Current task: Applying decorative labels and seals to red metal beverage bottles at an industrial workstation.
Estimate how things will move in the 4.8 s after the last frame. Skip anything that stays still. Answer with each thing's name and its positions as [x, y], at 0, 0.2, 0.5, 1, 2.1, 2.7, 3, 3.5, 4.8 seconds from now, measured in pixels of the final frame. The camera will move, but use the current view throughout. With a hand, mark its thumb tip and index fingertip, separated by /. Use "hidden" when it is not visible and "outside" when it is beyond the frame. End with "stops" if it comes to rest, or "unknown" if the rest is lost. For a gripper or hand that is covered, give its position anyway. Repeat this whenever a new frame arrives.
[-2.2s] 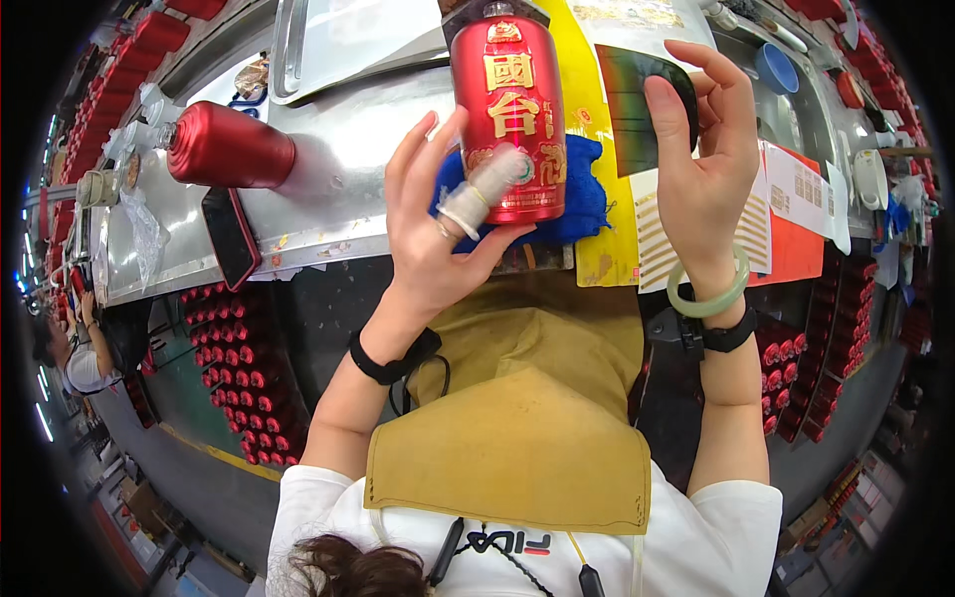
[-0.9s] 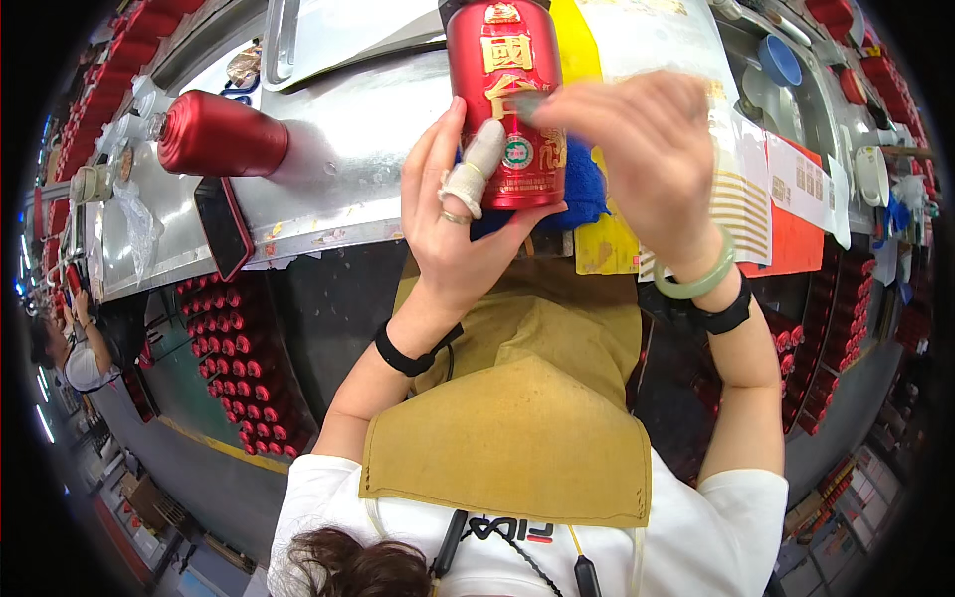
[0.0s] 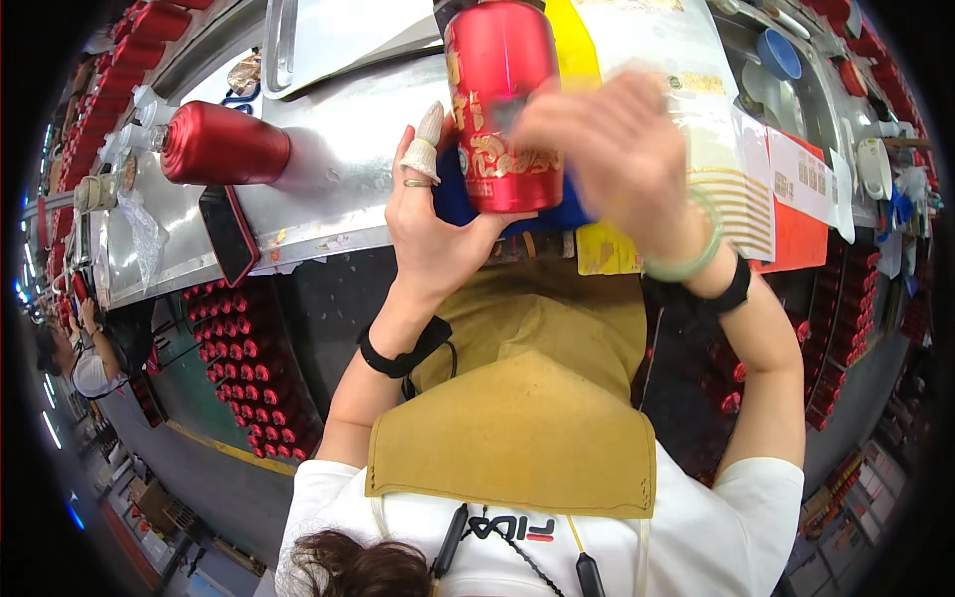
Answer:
dark flat scraper card: [512, 115] [552, 82] [551, 87] [495, 227] hidden hidden [689, 193] [618, 212] [617, 208]
thin gold decal strip: hidden hidden hidden hidden hidden [676, 174] [626, 168] [533, 202] [541, 203]
left hand: [518, 195]/[442, 111] [510, 195]/[448, 109] [507, 194]/[450, 108] [506, 190]/[444, 100] [492, 196]/[455, 133] [511, 195]/[456, 116] [521, 202]/[449, 118] [492, 191]/[448, 117] [514, 214]/[510, 195]
right hand: [550, 157]/[531, 145] [579, 104]/[557, 94] [566, 120]/[549, 107] [535, 178]/[512, 170] [688, 102]/[727, 109] [696, 169]/[700, 161] [651, 187]/[657, 183] [570, 207]/[576, 202] [555, 202]/[572, 199]

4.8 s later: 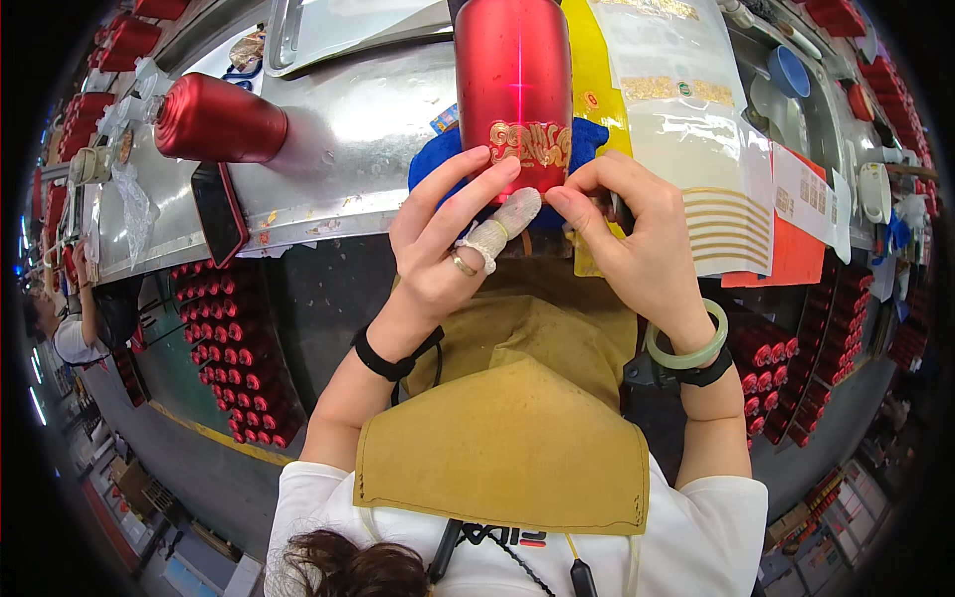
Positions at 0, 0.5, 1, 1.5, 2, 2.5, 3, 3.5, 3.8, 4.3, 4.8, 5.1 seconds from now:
dark flat scraper card: [621, 209] [641, 205] [643, 204] [648, 204] [647, 202] [644, 203] [641, 204] [641, 203] [639, 201] [627, 198] [605, 186] [608, 187]
thin gold decal strip: [543, 199] [539, 197] [541, 197] [552, 195] [552, 197] [546, 197] [534, 198] [533, 197] [548, 194] [541, 194] [517, 197] [526, 198]
left hand: [513, 208]/[511, 188] [503, 192]/[498, 183] [504, 187]/[493, 174] [512, 194]/[494, 165] [519, 201]/[483, 164] [505, 196]/[470, 163] [503, 189]/[474, 167] [498, 189]/[478, 159] [523, 193]/[506, 167] [507, 190]/[487, 159] [492, 190]/[480, 176] [491, 192]/[482, 168]
right hand: [557, 198]/[575, 197] [584, 199]/[595, 199] [588, 198]/[602, 200] stops

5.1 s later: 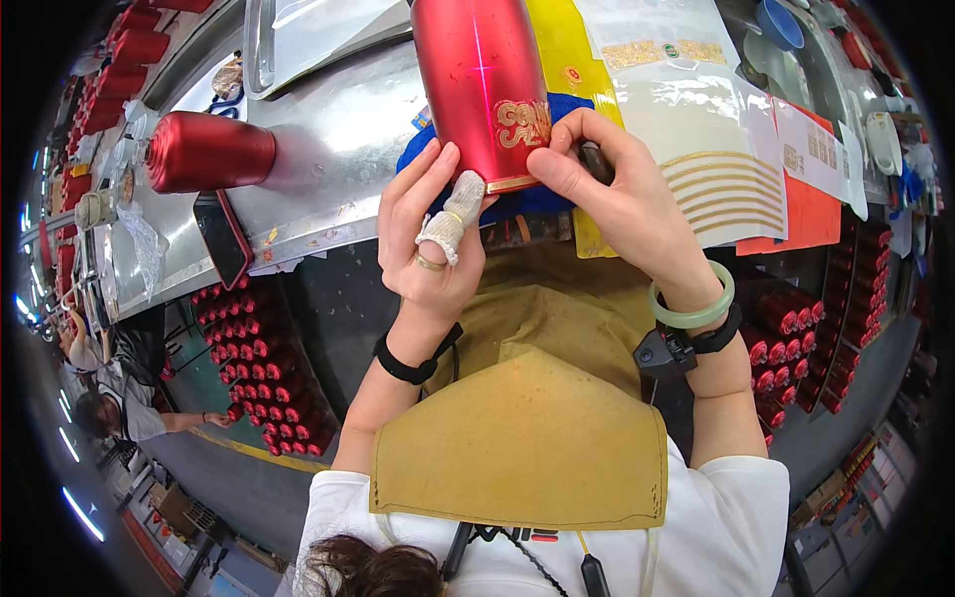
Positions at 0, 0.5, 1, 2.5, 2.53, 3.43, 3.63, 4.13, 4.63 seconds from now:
red bottle with gold lettering: [480, 84] [480, 81] [480, 86] [482, 87] [487, 80] [494, 83] [460, 91] [473, 85] [471, 88]
dark flat scraper card: [595, 161] [656, 181] [648, 173] [734, 54] [763, 66] hidden hidden hidden hidden
white sheet with square gold decals: [810, 149] [810, 149] [810, 149] [810, 149] [810, 149] [810, 149] [810, 149] [782, 149] [777, 146]
left hand: [476, 183]/[458, 160] [485, 179]/[478, 162] [482, 172]/[435, 110] [503, 182]/[446, 73] [502, 180]/[449, 71] [513, 181]/[478, 71] [488, 189]/[440, 84] [497, 181]/[448, 78] [494, 182]/[442, 82]
right hand: [528, 158]/[552, 168] [667, 96]/[617, 125] [704, 96]/[624, 108] [699, 64]/[714, 52] [734, 82]/[747, 71] [748, 77]/[743, 73] [731, 36]/[724, 35] [761, 120]/[750, 95] [760, 117]/[742, 93]

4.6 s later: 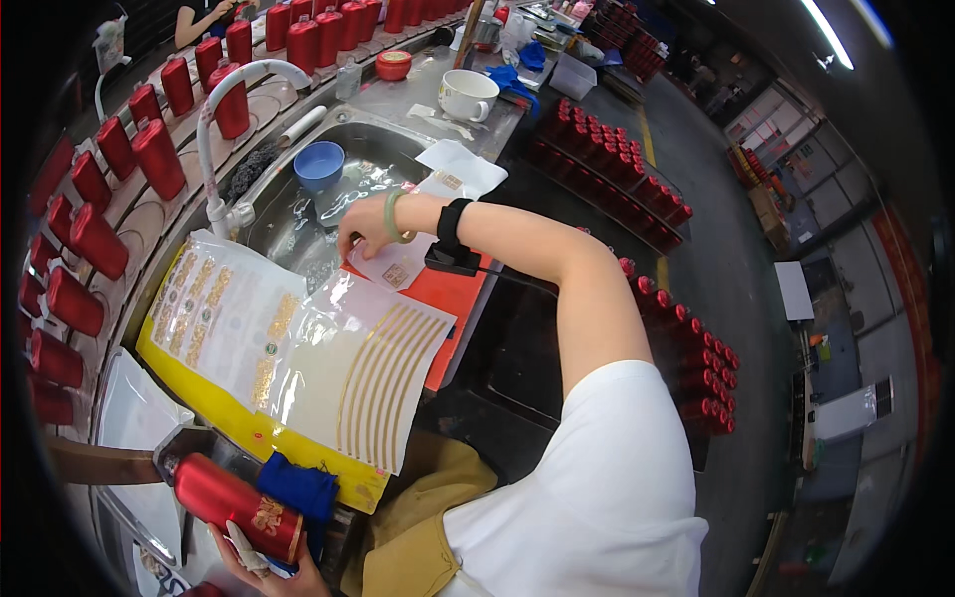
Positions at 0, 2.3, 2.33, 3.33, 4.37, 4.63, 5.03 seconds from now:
dark flat scraper card: hidden hidden hidden hidden [262, 358] [217, 431] [217, 435]
white sheet with square gold decals: [400, 251] [313, 176] [315, 172] [342, 198] stops
square gold character decal: hidden hidden hidden hidden [231, 361] [229, 469] [223, 491]
left hand: [301, 526]/[229, 523] [316, 541]/[241, 531] [316, 541]/[241, 530] [310, 539]/[236, 528] [330, 541]/[215, 519] [328, 530]/[212, 511] [237, 506]/[199, 487]
right hand: [369, 259]/[345, 260] [323, 148]/[328, 136] [322, 143]/[327, 133] [328, 262]/[314, 245] [205, 353]/[209, 355] [216, 466]/[207, 466] [209, 489]/[188, 473]

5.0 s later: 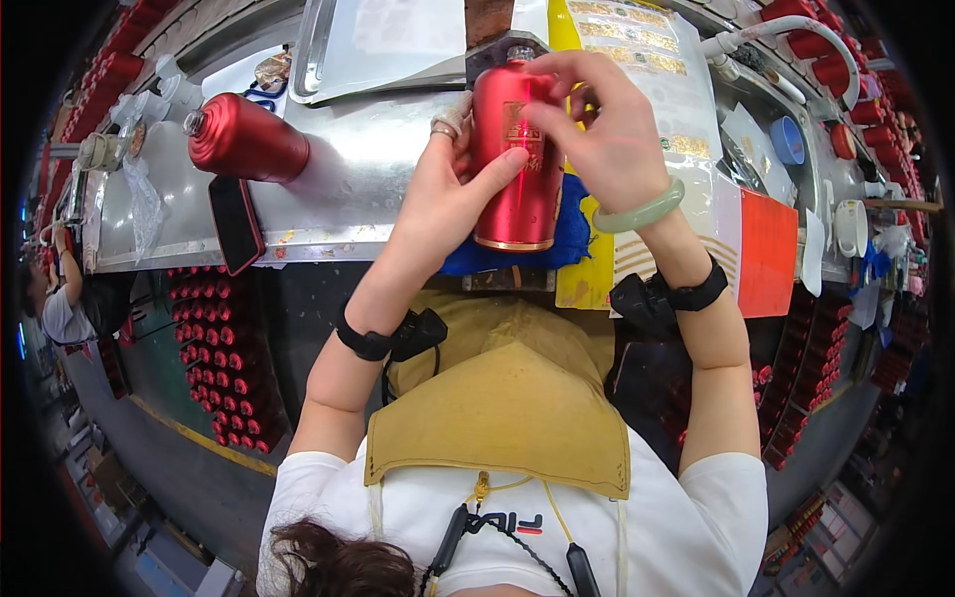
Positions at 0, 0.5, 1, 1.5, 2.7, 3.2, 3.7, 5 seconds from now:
dark flat scraper card: [622, 118] [591, 113] [594, 118] [592, 119] [546, 229] [628, 156] [592, 128] [542, 97]
right hand: [530, 114]/[535, 82] [519, 105]/[558, 95] [533, 97]/[558, 104] [527, 102]/[553, 103] [542, 207]/[548, 185] [651, 109]/[625, 101] [538, 113]/[553, 121] [556, 107]/[537, 81]

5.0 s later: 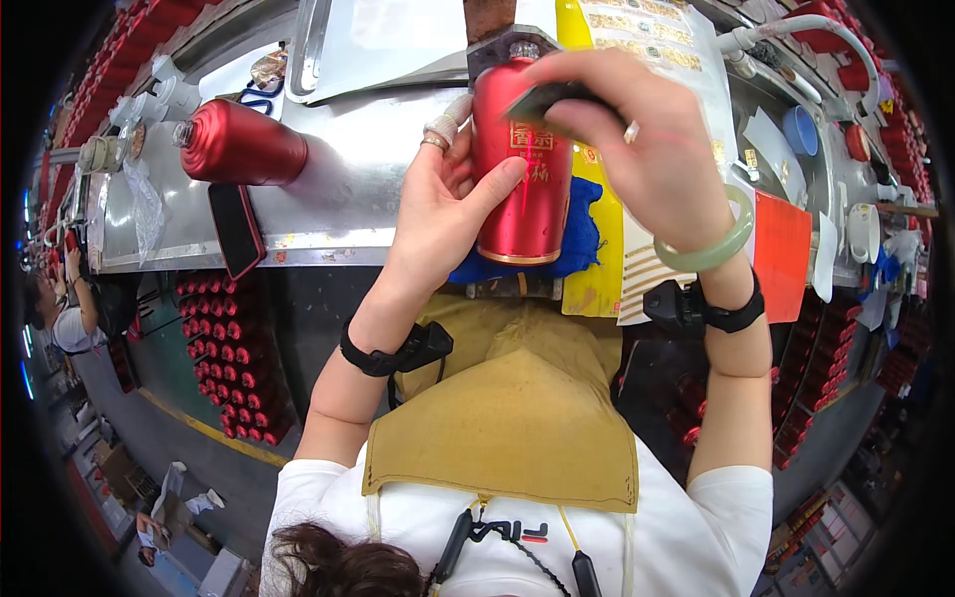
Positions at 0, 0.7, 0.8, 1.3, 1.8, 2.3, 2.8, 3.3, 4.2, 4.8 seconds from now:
red bottle with gold lettering: [522, 158] [525, 157] [525, 157] [525, 157] [525, 156] [527, 155] [547, 174] [730, 435] [739, 393] hidden
plain red bottle: [243, 145] [243, 145] [243, 145] [243, 145] [243, 145] [243, 145] [243, 145] [243, 145] [242, 138] [501, 196]
dark flat scraper card: [549, 101] [540, 237] [541, 197] outside [583, 130] [535, 41] [667, 1] [718, 422] hidden hidden
thin gold decal strip: [519, 258] [520, 258] [520, 258] [520, 258] [518, 257] [524, 256] [543, 278] hidden hidden hidden
left hand: [526, 164]/[479, 96] [365, 133]/[413, 108] [369, 130]/[415, 106] [391, 113]/[437, 95] [522, 107]/[503, 60] [432, 89]/[466, 97] [539, 136]/[538, 127] [622, 399]/[730, 311] [235, 107]/[180, 132] [470, 119]/[519, 127]
right hand: [564, 112]/[544, 84] [563, 278]/[534, 281] [551, 240]/[527, 226] [557, 15]/[547, 4] [611, 153]/[598, 142] [571, 62]/[560, 45] [624, 11]/outside [715, 403]/[721, 396] [735, 380]/[738, 379] [534, 240]/[574, 119]

